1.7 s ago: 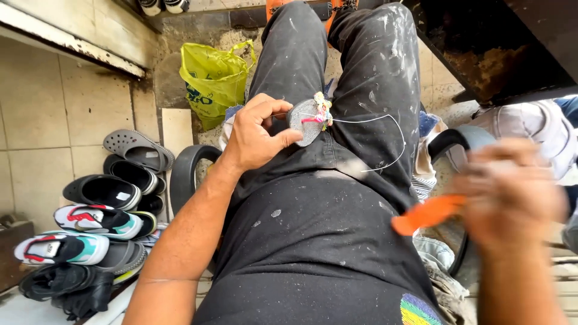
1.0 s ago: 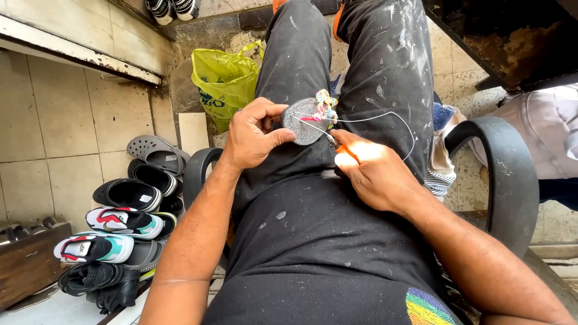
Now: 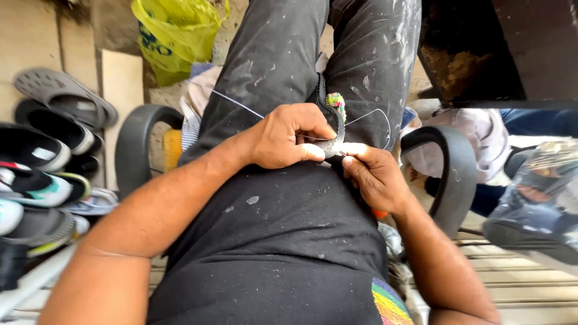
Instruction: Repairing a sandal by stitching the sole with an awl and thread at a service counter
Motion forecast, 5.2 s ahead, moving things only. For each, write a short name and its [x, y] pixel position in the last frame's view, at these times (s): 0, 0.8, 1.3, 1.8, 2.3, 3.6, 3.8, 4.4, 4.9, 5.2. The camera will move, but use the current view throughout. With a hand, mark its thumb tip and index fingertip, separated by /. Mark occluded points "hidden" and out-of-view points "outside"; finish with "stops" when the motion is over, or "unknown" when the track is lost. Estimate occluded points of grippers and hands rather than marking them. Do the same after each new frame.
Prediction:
grey-soled sandal with multicolored strap: [331, 126] [329, 126] [330, 123] [320, 124] [326, 123] [329, 121] [328, 118] [311, 100] [331, 101] [339, 102]
orange-handled awl: [368, 199] hidden hidden hidden hidden [330, 159] [340, 162] [359, 177] stops
white stitching thread: [368, 114] [368, 114] [368, 114] [309, 128] [325, 134] [340, 152] [346, 147] [316, 103] [333, 93] [338, 90]
left hand: [324, 157]/[334, 135] [323, 152]/[339, 137] [322, 153]/[338, 139] [290, 128]/[289, 128] [319, 132]/[326, 130] [316, 150]/[338, 122] [309, 135]/[325, 112] [295, 111]/[296, 81] [326, 112]/[326, 87] [335, 97]/[335, 98]
right hand: [344, 157]/[340, 166] [339, 153]/[340, 160] [333, 152]/[337, 162] [341, 149]/[341, 148] [335, 148]/[337, 148] [326, 158]/[353, 173] [340, 167]/[359, 165] [331, 119]/[340, 113] [344, 94]/[353, 88] [345, 94]/[359, 79]

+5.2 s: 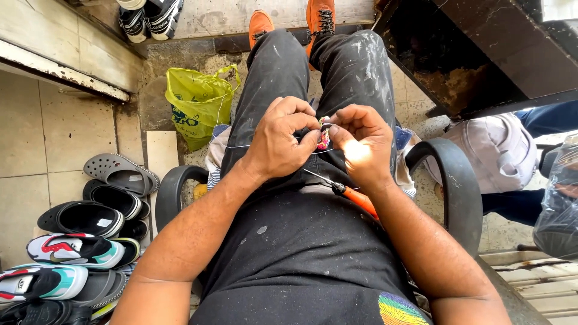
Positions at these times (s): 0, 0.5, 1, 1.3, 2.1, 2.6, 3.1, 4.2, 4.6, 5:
grey-soled sandal with multicolored strap: [322, 135] [319, 141] [321, 136] [318, 135] [309, 133] [312, 135] [312, 138] [290, 150] [290, 150] [303, 143]
white stitching thread: [325, 125] [320, 126] [321, 139] [320, 143] [309, 138] [315, 140] [347, 148] [316, 163] [257, 156] [351, 126]
left hand: [318, 131]/[318, 132] [315, 126]/[315, 131] [315, 148]/[316, 132] [307, 150]/[313, 126] [303, 155]/[303, 127] [307, 155]/[306, 127] [299, 150]/[298, 133] [192, 187]/[180, 172] [182, 167]/[171, 147] [293, 164]/[287, 132]
right hand: [330, 127]/[339, 113] [325, 126]/[340, 107] [332, 138]/[341, 123] [336, 144]/[332, 132] [314, 146]/[322, 105] [319, 144]/[325, 119] [383, 163]/[387, 145] [364, 161]/[355, 168] [386, 135]/[398, 119] [351, 200]/[349, 180]

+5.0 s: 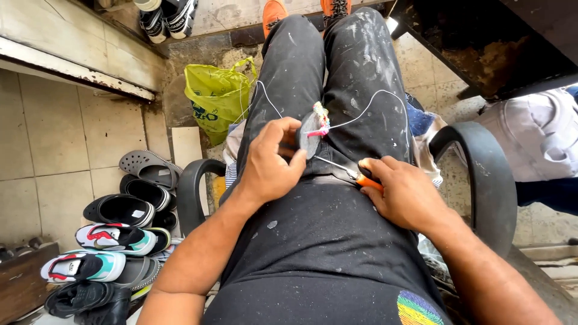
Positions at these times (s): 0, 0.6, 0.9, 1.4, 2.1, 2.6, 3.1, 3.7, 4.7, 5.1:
grey-soled sandal with multicolored strap: [312, 133] [294, 123] [292, 124] [293, 124] [294, 124] [294, 124] [325, 140] [335, 145] stops
orange-handled awl: [366, 181] [338, 158] [323, 151] [323, 152] [324, 151] [325, 151] [346, 168] [346, 179] [355, 190] [359, 194]
white stitching thread: [366, 108] [366, 108] [366, 108] [366, 108] [366, 108] [366, 108] [366, 108] [366, 108] [271, 122] [301, 151]
left hand: [303, 155]/[295, 122] [272, 134]/[268, 111] [272, 134]/[268, 111] [273, 134]/[268, 112] [274, 134]/[269, 112] [276, 134]/[271, 112] [314, 156]/[320, 139] [336, 173]/[342, 162] [337, 172]/[340, 162] [303, 152]/[296, 149]
right hand: [366, 190]/[365, 170] [334, 165]/[319, 140] [319, 157]/[305, 132] [320, 159]/[305, 134] [321, 158]/[307, 133] [322, 156]/[307, 132] [368, 179]/[350, 163] [364, 177]/[356, 174] [350, 167]/[356, 177] [358, 154]/[361, 161]

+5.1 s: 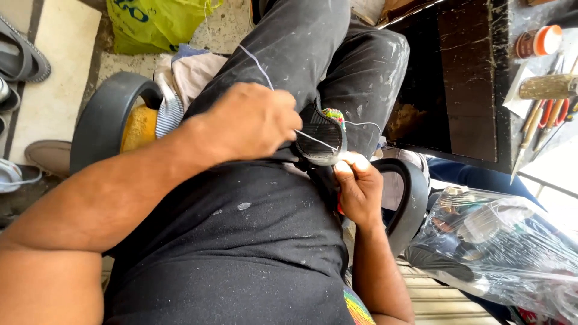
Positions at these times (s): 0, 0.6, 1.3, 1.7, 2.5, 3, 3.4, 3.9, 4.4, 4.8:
grey-soled sandal with multicolored strap: [322, 137] [352, 139] [356, 139] [360, 132] [381, 113] [384, 121] [376, 110] [359, 106] [371, 114] [371, 114]
orange-handled awl: [341, 200] hidden hidden [322, 167] [329, 189] stops
white stitching thread: [312, 139] [343, 139] [336, 143] [339, 150] [329, 127] [341, 127] [333, 117] [323, 110] [363, 125] [328, 115]
left hand: [299, 136]/[288, 128] [340, 135]/[343, 140] [327, 144]/[333, 145] [322, 133]/[349, 111] [321, 118]/[335, 83] [328, 121]/[347, 95] [320, 103]/[336, 82] [306, 102]/[322, 74] outside outside
right hand: [340, 158]/[338, 165] [343, 152]/[341, 157] [335, 151]/[341, 164] [329, 168]/[345, 176] [344, 140]/[355, 138] [379, 145]/[396, 138] [349, 141]/[355, 123] [344, 124]/[341, 126] [457, 191]/[440, 189] [410, 150]/[393, 158]

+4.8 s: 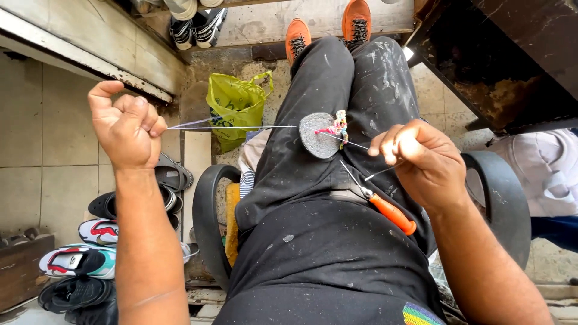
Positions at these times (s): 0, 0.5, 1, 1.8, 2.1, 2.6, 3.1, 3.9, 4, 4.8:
grey-soled sandal with multicolored strap: [321, 135] [321, 135] [330, 126] [325, 125] [326, 125] [350, 153] [348, 153] [354, 147] stops
orange-handled awl: [381, 205] [381, 205] [393, 198] [357, 157] [357, 155] [379, 183] [380, 184] hidden hidden hidden
white stitching thread: [343, 140] [381, 116] [381, 116] [381, 116] [381, 116] [381, 116] [381, 116] [369, 144] stops
left hand: [141, 103]/[120, 91] [200, 107]/[169, 83] [311, 134]/[309, 106] [305, 129]/[302, 107] [307, 131]/[304, 107] [351, 175]/[361, 153] [355, 179]/[368, 162] [349, 163]/[355, 136] [347, 153]/[347, 143] [359, 157]/[364, 156]
right hand: [407, 144]/[401, 156] [411, 177]/[427, 157] [397, 215]/[388, 196] [356, 162]/[347, 141] [357, 161]/[346, 138] [392, 196]/[377, 177] [391, 195]/[377, 176] [384, 159]/[388, 164] [384, 157]/[388, 162] [376, 158]/[378, 161]

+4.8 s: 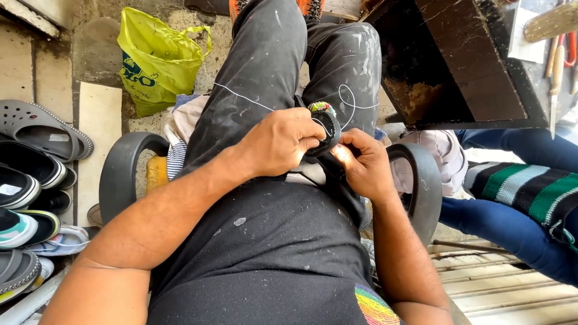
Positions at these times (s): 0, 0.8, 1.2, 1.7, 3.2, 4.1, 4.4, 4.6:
grey-soled sandal with multicolored strap: [325, 129] [304, 112] [305, 108] [315, 107] [303, 115] [303, 115] [309, 106] [302, 105]
orange-handled awl: hidden hidden [320, 165] [355, 187] [355, 187] [338, 185] [344, 172] [325, 155]
white stitching thread: [322, 126] [328, 139] [325, 129] [330, 124] [254, 105] [357, 117] stops
left hand: [319, 141]/[325, 140] [296, 119]/[300, 98] [297, 115]/[295, 90] [301, 118]/[297, 92] [94, 41]/[70, 20] [264, 125]/[244, 71] [281, 121]/[283, 86] [271, 116]/[271, 83]
right hand: [333, 144]/[334, 146] [329, 165]/[353, 164] [330, 154]/[347, 145] [351, 131]/[364, 130] [402, 189]/[407, 182] [336, 199]/[341, 181] [342, 186]/[342, 165] [320, 164]/[319, 139]

